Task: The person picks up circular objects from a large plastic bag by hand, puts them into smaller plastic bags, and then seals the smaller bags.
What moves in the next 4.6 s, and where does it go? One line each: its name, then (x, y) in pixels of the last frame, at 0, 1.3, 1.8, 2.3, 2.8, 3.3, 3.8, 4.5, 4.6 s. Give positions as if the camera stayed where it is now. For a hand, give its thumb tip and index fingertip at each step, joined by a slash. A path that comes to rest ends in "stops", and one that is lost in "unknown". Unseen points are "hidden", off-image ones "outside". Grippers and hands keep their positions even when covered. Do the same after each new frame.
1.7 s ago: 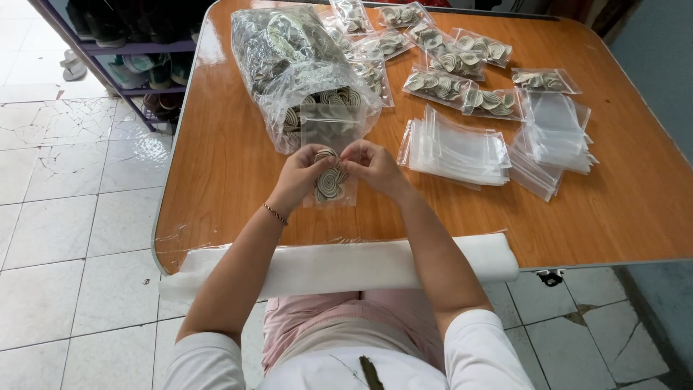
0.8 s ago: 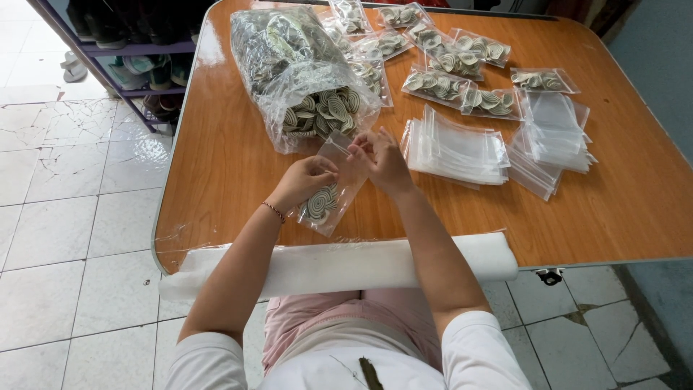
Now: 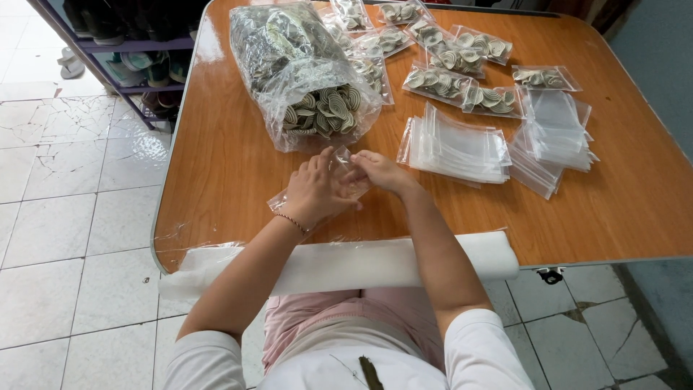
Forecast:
small clear zip bag with spiral crackers: (322, 188) (320, 196) (318, 197) (319, 184) (318, 176) (321, 176) (329, 180) (335, 176) (338, 174)
round spiral-striped cracker: hidden hidden hidden (357, 123) (355, 133) (351, 137) (346, 159) (354, 159) (350, 165)
left hand: (362, 204)/(331, 150) (356, 198)/(334, 169) (354, 201)/(334, 163) (354, 183)/(326, 148) (356, 176)/(316, 132) (361, 182)/(319, 130) (359, 187)/(334, 126) (333, 181)/(330, 170) (334, 177)/(329, 165)
right hand: (347, 161)/(343, 168) (324, 143)/(322, 134) (329, 133)/(334, 121) (367, 120)/(370, 109) (363, 127)/(366, 121) (359, 134)/(360, 128) (358, 157)/(356, 155) (361, 153)/(361, 149) (364, 139)/(357, 143)

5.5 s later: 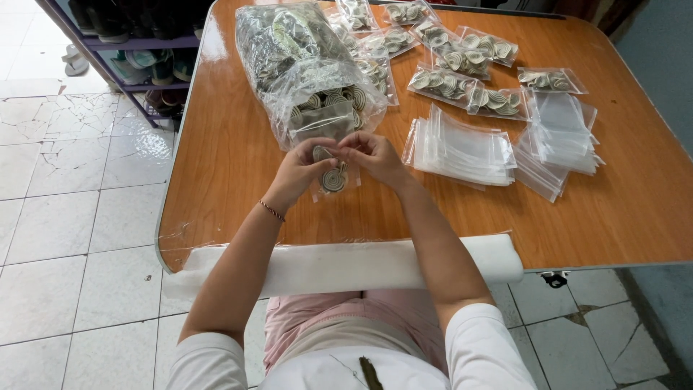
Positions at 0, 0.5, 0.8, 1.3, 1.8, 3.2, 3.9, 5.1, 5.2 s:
small clear zip bag with spiral crackers: (330, 152) (290, 140) (333, 172) (342, 207) (345, 211) stops
round spiral-striped cracker: (323, 155) (285, 140) hidden hidden hidden hidden hidden hidden hidden
left hand: (340, 164)/(336, 140) (302, 146)/(299, 125) (337, 183)/(346, 164) (340, 215)/(357, 204) (339, 218)/(361, 208) stops
right hand: (344, 153)/(339, 145) (344, 146)/(344, 138) (361, 130)/(354, 116) (344, 143)/(344, 128) (319, 169)/(318, 150) (339, 149)/(344, 128) (338, 147)/(339, 134) (352, 133)/(347, 123) (352, 134)/(347, 124)

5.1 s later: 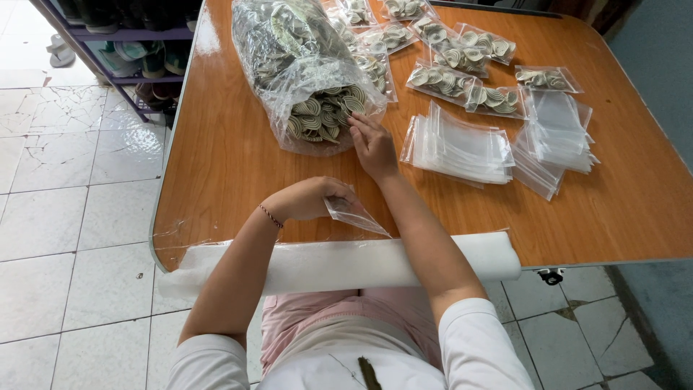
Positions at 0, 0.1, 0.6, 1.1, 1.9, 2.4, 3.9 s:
small clear zip bag with spiral crackers: (350, 211) (350, 211) (340, 196) (335, 192) (314, 160) (319, 170) (321, 170)
round spiral-striped cracker: hidden hidden hidden hidden (358, 111) (361, 123) (348, 151)
left hand: (338, 219)/(363, 209) (341, 220)/(364, 208) (333, 203)/(346, 191) (327, 199)/(336, 188) (320, 173)/(322, 155) (329, 183)/(327, 170) (329, 155)/(335, 151)
right hand: (353, 129)/(347, 119) (353, 130)/(348, 120) (358, 134)/(356, 119) (348, 141)/(353, 137) (374, 116)/(374, 116) (383, 119)/(381, 114) (350, 142)/(352, 136)

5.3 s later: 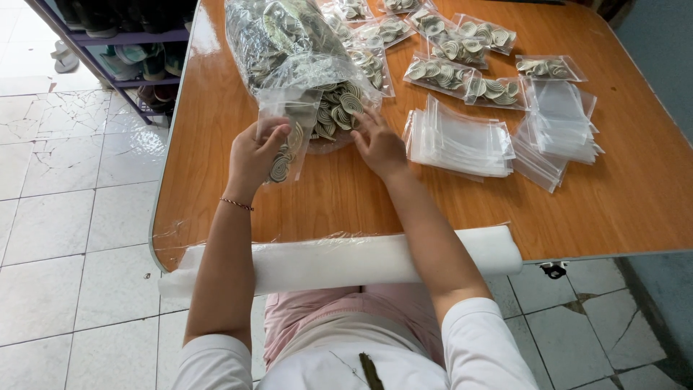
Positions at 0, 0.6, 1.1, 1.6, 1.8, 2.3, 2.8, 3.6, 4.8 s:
small clear zip bag with spiral crackers: (286, 139) (298, 145) (299, 148) (300, 149) (299, 149) (314, 159) (316, 161) (306, 145) (305, 187)
round spiral-striped cracker: (295, 138) (304, 147) (307, 149) (308, 150) (307, 150) (317, 168) (319, 170) hidden hidden
large spiral-striped cracker: hidden hidden hidden (353, 112) (351, 115) (372, 109) (362, 120) (361, 120) (360, 128)
left hand: (288, 125)/(287, 122) (299, 134)/(298, 129) (302, 137)/(303, 133) (301, 138)/(301, 133) (302, 139)/(303, 133) (322, 156)/(314, 156) (320, 158)/(319, 154) (305, 140)/(304, 139) (353, 220)/(343, 156)
right hand: (353, 134)/(351, 114) (353, 134)/(348, 120) (352, 137)/(344, 125) (353, 134)/(347, 121) (358, 125)/(349, 119) (393, 107)/(399, 81) (379, 116)/(378, 91) (381, 114)/(381, 96) (369, 127)/(363, 112)

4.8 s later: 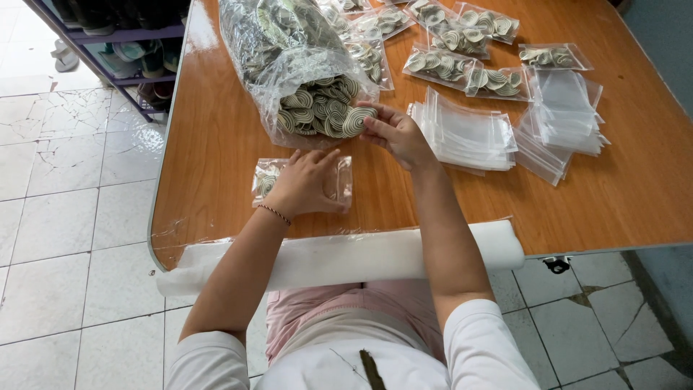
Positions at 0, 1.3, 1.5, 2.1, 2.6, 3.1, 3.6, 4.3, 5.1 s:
small clear zip bag with spiral crackers: (302, 183) (313, 179) (312, 171) (313, 169) (314, 171) (318, 166) (318, 162) (317, 165) (323, 170)
large spiral-striped cracker: (357, 121) (329, 152) (331, 148) (330, 150) (332, 162) (324, 150) (328, 147) (326, 151) (327, 154)
left hand: (351, 216)/(340, 150) (311, 190)/(305, 181) (313, 180)/(307, 170) (319, 177)/(306, 168) (310, 177)/(309, 163) (322, 171)/(313, 160) (322, 167)/(319, 155) (322, 166)/(317, 155) (323, 193)/(324, 154)
right hand: (366, 120)/(360, 105) (344, 148)/(331, 121) (345, 138)/(331, 129) (353, 144)/(336, 139) (344, 147)/(345, 154) (346, 141)/(334, 140) (345, 143)/(339, 132) (338, 143)/(339, 137) (345, 151)/(341, 154)

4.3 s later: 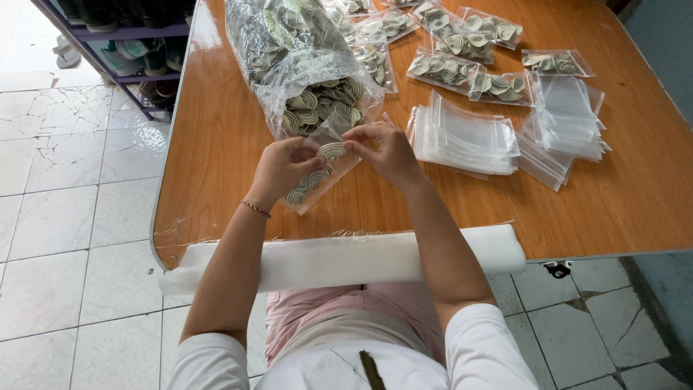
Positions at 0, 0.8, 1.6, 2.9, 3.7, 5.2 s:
small clear zip bag with spiral crackers: (322, 165) (328, 170) (327, 156) (323, 155) (321, 132) (318, 129)
large spiral-striped cracker: (331, 151) (332, 154) (330, 145) (321, 150) (308, 121) (302, 126)
left hand: (327, 166)/(322, 155) (328, 193)/(328, 154) (326, 169)/(322, 161) (322, 169)/(317, 159) (333, 161)/(314, 114) (333, 159)/(331, 146)
right hand: (343, 144)/(344, 137) (350, 151)/(346, 154) (347, 147)/(341, 137) (347, 146)/(339, 141) (323, 157)/(327, 128) (334, 146)/(337, 145)

